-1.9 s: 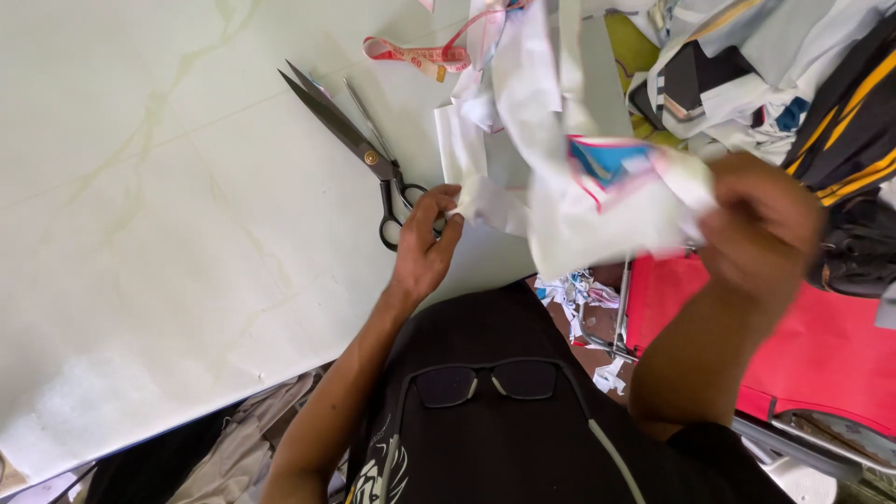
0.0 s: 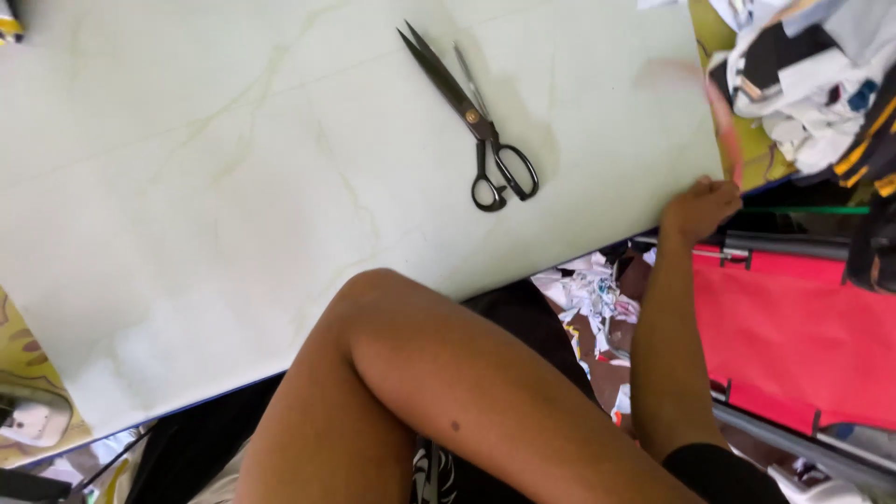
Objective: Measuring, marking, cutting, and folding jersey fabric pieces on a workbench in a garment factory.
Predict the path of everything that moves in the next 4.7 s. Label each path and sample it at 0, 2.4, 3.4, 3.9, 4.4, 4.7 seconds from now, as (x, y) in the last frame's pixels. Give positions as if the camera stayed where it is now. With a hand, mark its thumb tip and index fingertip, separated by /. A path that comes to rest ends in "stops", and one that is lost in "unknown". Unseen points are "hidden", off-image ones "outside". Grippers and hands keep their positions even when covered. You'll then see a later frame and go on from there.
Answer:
black tailor scissors: (476, 122) (567, 74) (577, 55) stops
pink measuring tape: (720, 119) hidden outside stops
thin white fabric strip: hidden outside outside (497, 208) (648, 66) (648, 66)
right hand: (711, 182)/(714, 186) (583, 57)/(582, 47) (423, 39)/(423, 18) (634, 130)/(615, 133) (553, 125)/(581, 98) (532, 127)/(559, 101)

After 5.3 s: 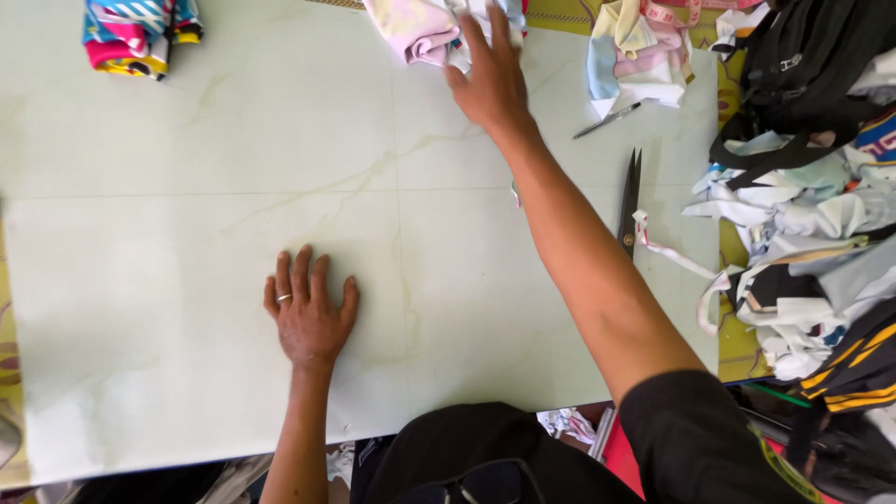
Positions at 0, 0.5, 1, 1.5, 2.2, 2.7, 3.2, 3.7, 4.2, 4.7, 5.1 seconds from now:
pink, yellow and blue jersey panel: hidden hidden (407, 123) (501, 160) (593, 383) (592, 369) (649, 420) (596, 354) (535, 318) (494, 333) (494, 333)
pink, yellow and blue jersey panel: hidden hidden hidden (447, 158) (327, 273) (327, 273) (327, 273) (327, 273) (327, 273) (335, 292) (351, 302)
left hand: (347, 277)/(323, 258) (342, 270)/(319, 255) (339, 267)/(315, 251) (477, 185)/(435, 122) (454, 331)/(445, 274) (546, 346)/(550, 303) (612, 418)/(576, 328) (536, 301)/(538, 270) (450, 370)/(455, 352) (386, 351)/(381, 334) (244, 315)/(248, 305)
right hand: (450, 67)/(461, 11) (435, 86)/(427, 61) (425, 98)/(425, 68) (538, 114)/(529, 101) (630, 329)/(608, 283) (609, 312)/(617, 277) (647, 316)/(666, 310) (664, 282)/(666, 281) (556, 385)/(560, 374) (532, 361)/(541, 354) (431, 382)/(432, 373)

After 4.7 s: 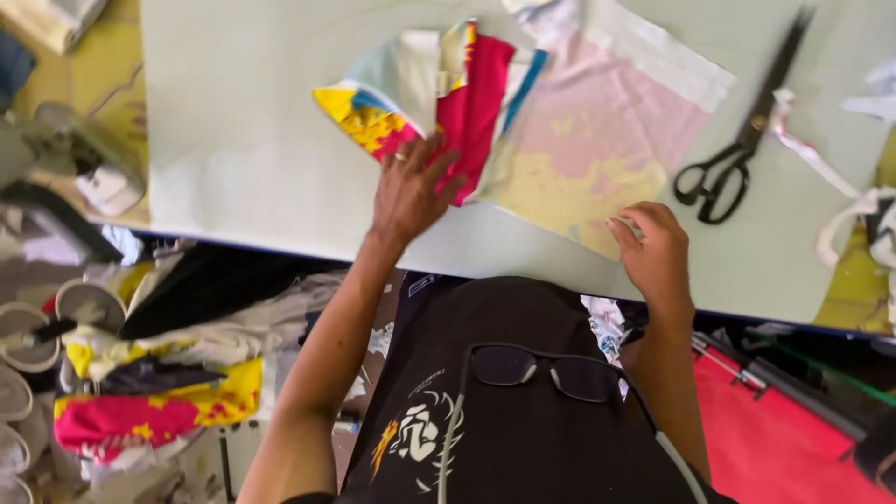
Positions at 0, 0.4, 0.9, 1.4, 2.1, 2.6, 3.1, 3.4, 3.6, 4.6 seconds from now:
pink, yellow and blue jersey panel: (420, 105) (433, 121) (347, 155) (359, 113) (408, 149) (411, 94) (417, 133) (406, 114) (411, 105) (671, 114)
left hand: (459, 174)/(458, 151) (334, 101)/(338, 95) (202, 171)/(188, 169) (231, 126)/(237, 122) (386, 199)/(388, 192) unknown
right hand: (607, 222)/(618, 217) (497, 210)/(501, 201) (462, 216)/(462, 205) (507, 115)/(506, 107) (564, 226)/(570, 215) (589, 238)/(614, 222) (473, 261)/(471, 252) (428, 80)/(438, 14) (491, 119)/(505, 109) (833, 198)/(858, 195)

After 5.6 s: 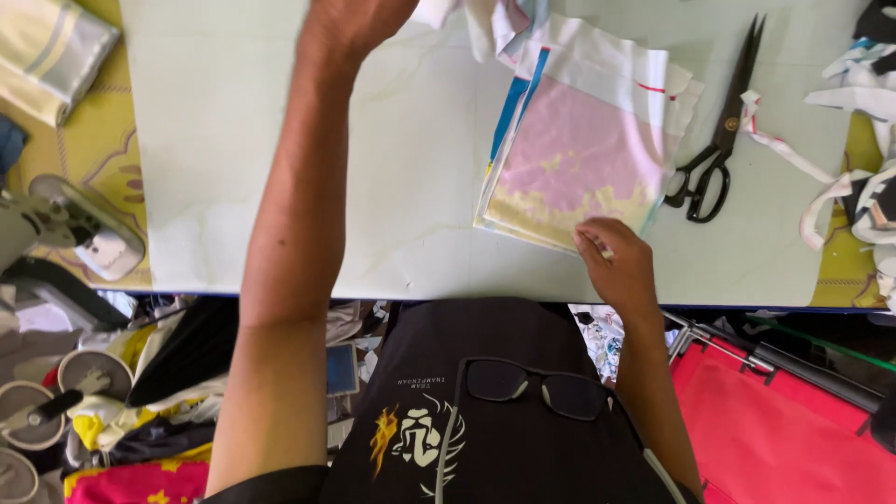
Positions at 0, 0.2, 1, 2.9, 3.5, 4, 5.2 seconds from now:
pink, yellow and blue jersey panel: hidden hidden (677, 125) (555, 176) stops
pink, yellow and blue jersey panel: hidden hidden hidden (422, 146) (350, 183) (362, 186) (558, 153)
right hand: (577, 236)/(578, 228) (546, 225)/(549, 208) (763, 208)/(769, 189) (645, 160)/(592, 124) (382, 229)/(390, 211) (453, 188)/(460, 182) (595, 206)/(612, 201)

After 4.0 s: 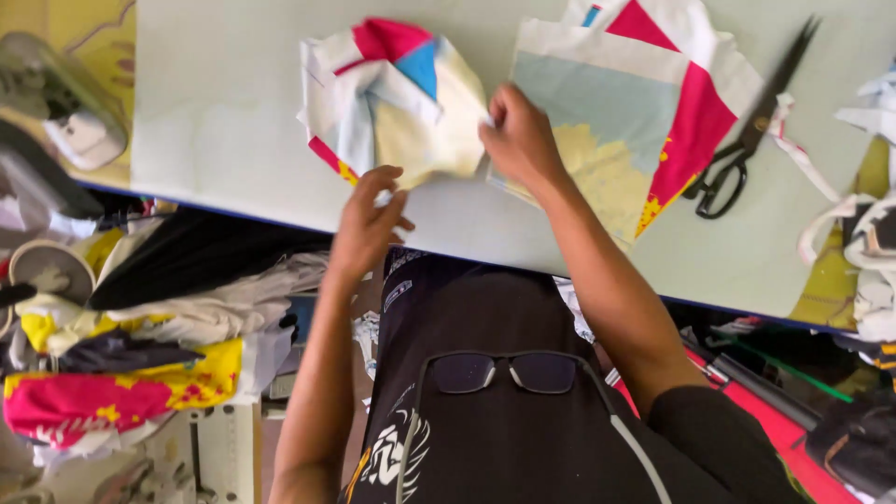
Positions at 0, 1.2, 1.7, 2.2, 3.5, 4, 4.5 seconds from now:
pink, yellow and blue jersey panel: (399, 105) (598, 118) (517, 78) (536, 43) hidden hidden hidden
left hand: (404, 196)/(404, 181) (528, 108)/(523, 89) (438, 87)/(434, 75) (507, 45)/(500, 23) outside unknown
right hand: (491, 129)/(501, 123) (623, 180)/(639, 179) outside outside (546, 134)/(553, 90) outside outside

